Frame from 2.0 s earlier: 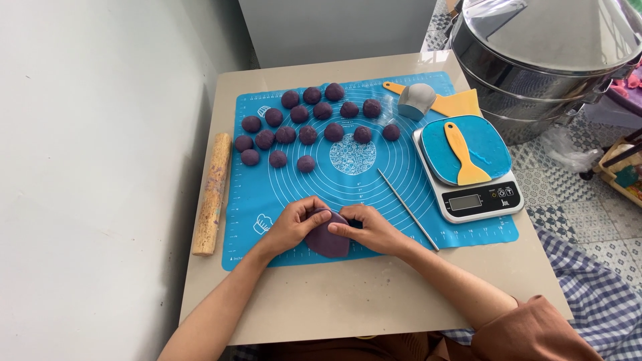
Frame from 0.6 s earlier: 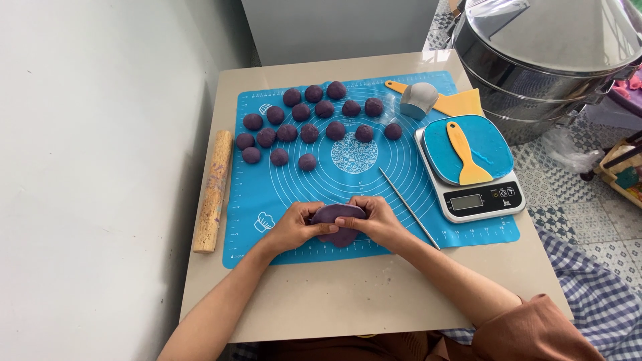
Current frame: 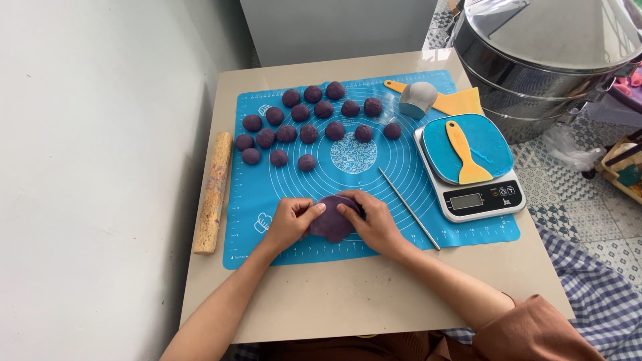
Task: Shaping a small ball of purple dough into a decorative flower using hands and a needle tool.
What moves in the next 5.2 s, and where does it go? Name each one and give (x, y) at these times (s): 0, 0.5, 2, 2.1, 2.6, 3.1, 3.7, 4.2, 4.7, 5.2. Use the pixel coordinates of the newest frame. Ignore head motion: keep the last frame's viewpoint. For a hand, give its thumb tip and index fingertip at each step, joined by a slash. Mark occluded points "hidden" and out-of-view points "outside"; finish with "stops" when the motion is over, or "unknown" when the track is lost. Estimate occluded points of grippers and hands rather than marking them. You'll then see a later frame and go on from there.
small yellow plastic scraper: (465, 154) (465, 154) (430, 168) (430, 167) (320, 208) (287, 192) (317, 198) (335, 197) (352, 195) (324, 175)
left hand: (324, 204)/(313, 224) (301, 182)/(303, 211) (315, 191)/(313, 216) (316, 192)/(314, 216) (335, 205)/(334, 216) (311, 188)/(300, 186) (335, 201)/(332, 213) (348, 203)/(337, 223) (352, 208)/(348, 214) (340, 178)/(344, 177)
right hand: (337, 204)/(336, 198) (315, 261)/(308, 216) (437, 180)/(440, 145) (438, 180)/(436, 157) (331, 229)/(334, 209) (319, 277)/(312, 228) (325, 283)/(324, 230) (324, 278)/(324, 235) (324, 276)/(324, 231) (333, 247)/(323, 227)

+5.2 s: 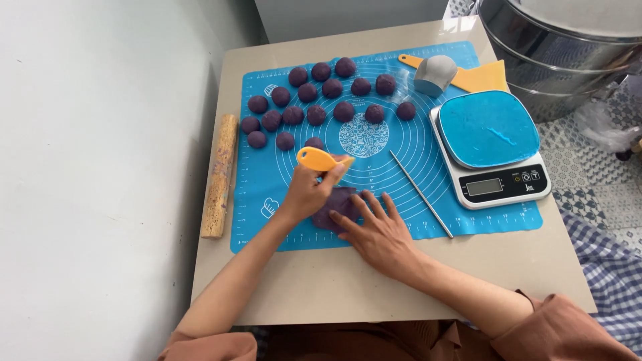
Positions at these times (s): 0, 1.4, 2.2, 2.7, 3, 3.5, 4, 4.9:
flattened purple dough piece: (336, 209) (339, 189) stops
small yellow plastic scraper: (327, 163) (308, 206) (319, 174) (318, 170) (306, 164) (342, 196) (363, 186) (359, 190)
left hand: (347, 164)/(351, 163) (323, 207)/(321, 209) (332, 178)/(325, 179) (331, 175)/(323, 177) (318, 167)/(311, 170) (344, 202)/(350, 178) (312, 170)/(319, 158) (351, 212)/(344, 181)
right hand: (339, 235)/(330, 214) (341, 218)/(337, 184) (342, 205)/(335, 180) (343, 205)/(334, 179) (343, 205)/(333, 180) (342, 210)/(343, 196) (357, 190)/(358, 196) (357, 194)/(353, 197)

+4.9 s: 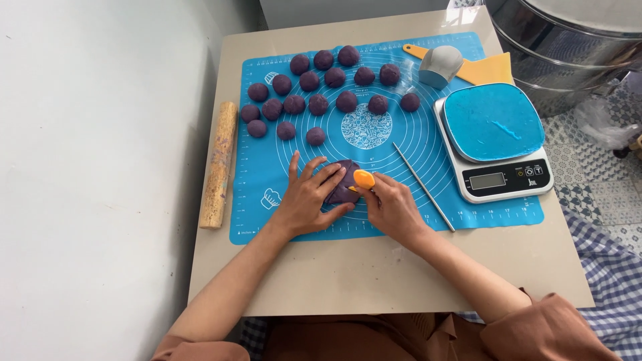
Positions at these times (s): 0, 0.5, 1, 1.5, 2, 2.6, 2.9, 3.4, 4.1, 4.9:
small yellow plastic scraper: (362, 183) (410, 158) (427, 146) (426, 141) (409, 154) (391, 153) (328, 182) (327, 170) (335, 166) (356, 149)
left hand: (352, 205)/(346, 173) (333, 174)/(327, 162) (340, 185)/(341, 176) (324, 170)/(333, 155) (332, 178)/(339, 161) (349, 189)/(346, 171) (342, 188)/(345, 184) (337, 172)/(340, 168) (342, 171)/(344, 173) (355, 162)/(347, 177)
right hand: (359, 187)/(356, 189) (414, 156)/(417, 145) (356, 187)/(356, 158) (414, 157)/(419, 128) (416, 172)/(416, 122) (403, 164)/(417, 122) (363, 188)/(367, 161) (359, 196)/(349, 189) (360, 196)/(349, 193) (360, 199)/(352, 197)

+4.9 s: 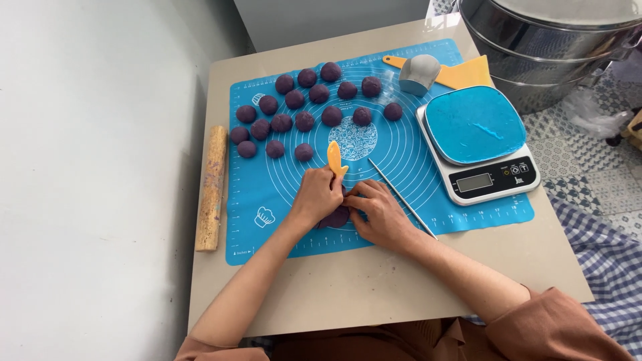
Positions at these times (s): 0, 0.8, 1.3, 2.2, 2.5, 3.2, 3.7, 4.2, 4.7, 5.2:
small yellow plastic scraper: (337, 164) (265, 218) stops
left hand: (342, 175)/(336, 190) (302, 190)/(296, 189) (326, 203)/(327, 193) (337, 208)/(340, 205) (333, 212)/(338, 206) (335, 208)/(338, 202) (329, 202)/(331, 198) (339, 209)/(337, 210) (341, 207)/(339, 209) (336, 203)/(336, 204)
right hand: (350, 211)/(343, 209) (343, 211)/(341, 206) (342, 211)/(341, 205) (346, 207)/(341, 189) (345, 207)/(340, 199) (342, 207)/(339, 200) (345, 201)/(340, 198) (335, 211)/(333, 200) stops

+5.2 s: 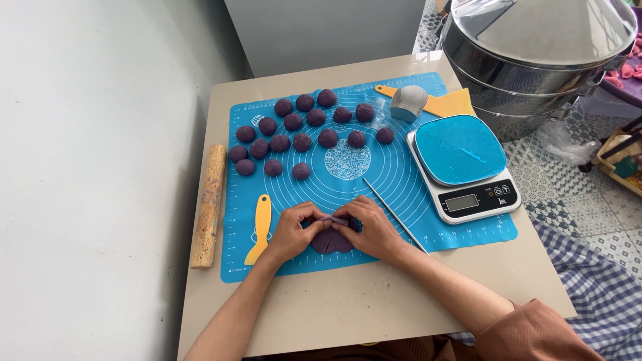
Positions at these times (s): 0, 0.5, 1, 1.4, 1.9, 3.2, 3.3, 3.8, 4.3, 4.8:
left hand: (331, 219)/(331, 221) (328, 217)/(330, 216) (326, 220)/(325, 222) (328, 221)/(327, 222) (329, 222)/(327, 223) (322, 214)/(324, 216) (322, 213)/(324, 215) (323, 213)/(325, 207) (324, 214)/(328, 201) (349, 247)/(334, 229)
right hand: (334, 227)/(333, 217) (340, 217)/(341, 214) (337, 221)/(339, 217) (333, 222)/(334, 213) (337, 219)/(340, 214) (346, 207)/(347, 208) (344, 210)/(346, 208) (342, 221)/(337, 213) (337, 222)/(334, 206) (339, 214)/(336, 201)

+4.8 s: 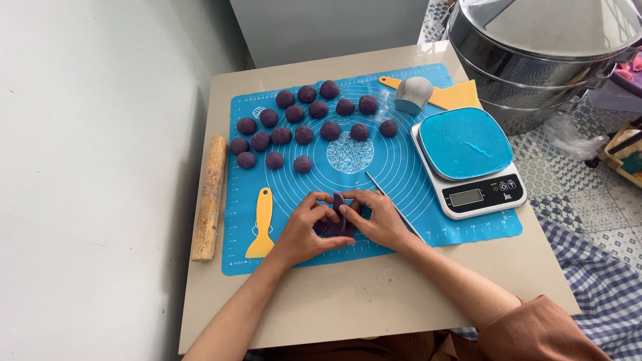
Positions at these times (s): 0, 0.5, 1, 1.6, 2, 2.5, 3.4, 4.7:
left hand: (351, 241)/(336, 223) (330, 223)/(331, 221) (328, 219)/(328, 214) (327, 215)/(328, 214) (335, 220)/(332, 217) (334, 218)/(333, 217) (333, 205)/(333, 208) (317, 220)/(325, 206)
right hand: (341, 207)/(338, 195) (342, 206)/(336, 199) (344, 207)/(335, 204) (342, 208)/(332, 207) (339, 211)/(332, 203) (336, 220)/(333, 203) (344, 224)/(339, 222) (336, 234)/(334, 221)

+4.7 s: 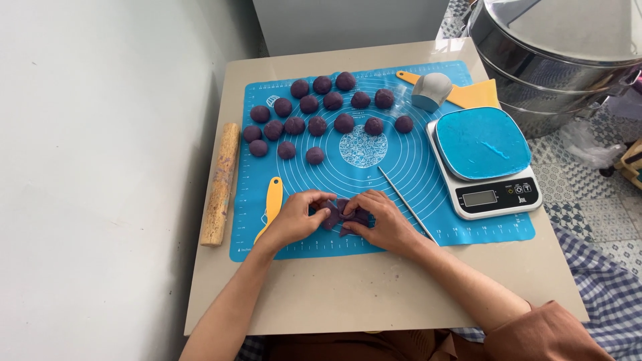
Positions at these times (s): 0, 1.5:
left hand: (328, 213)/(337, 199) (342, 201)/(347, 200)
right hand: (346, 227)/(345, 215) (349, 212)/(349, 203)

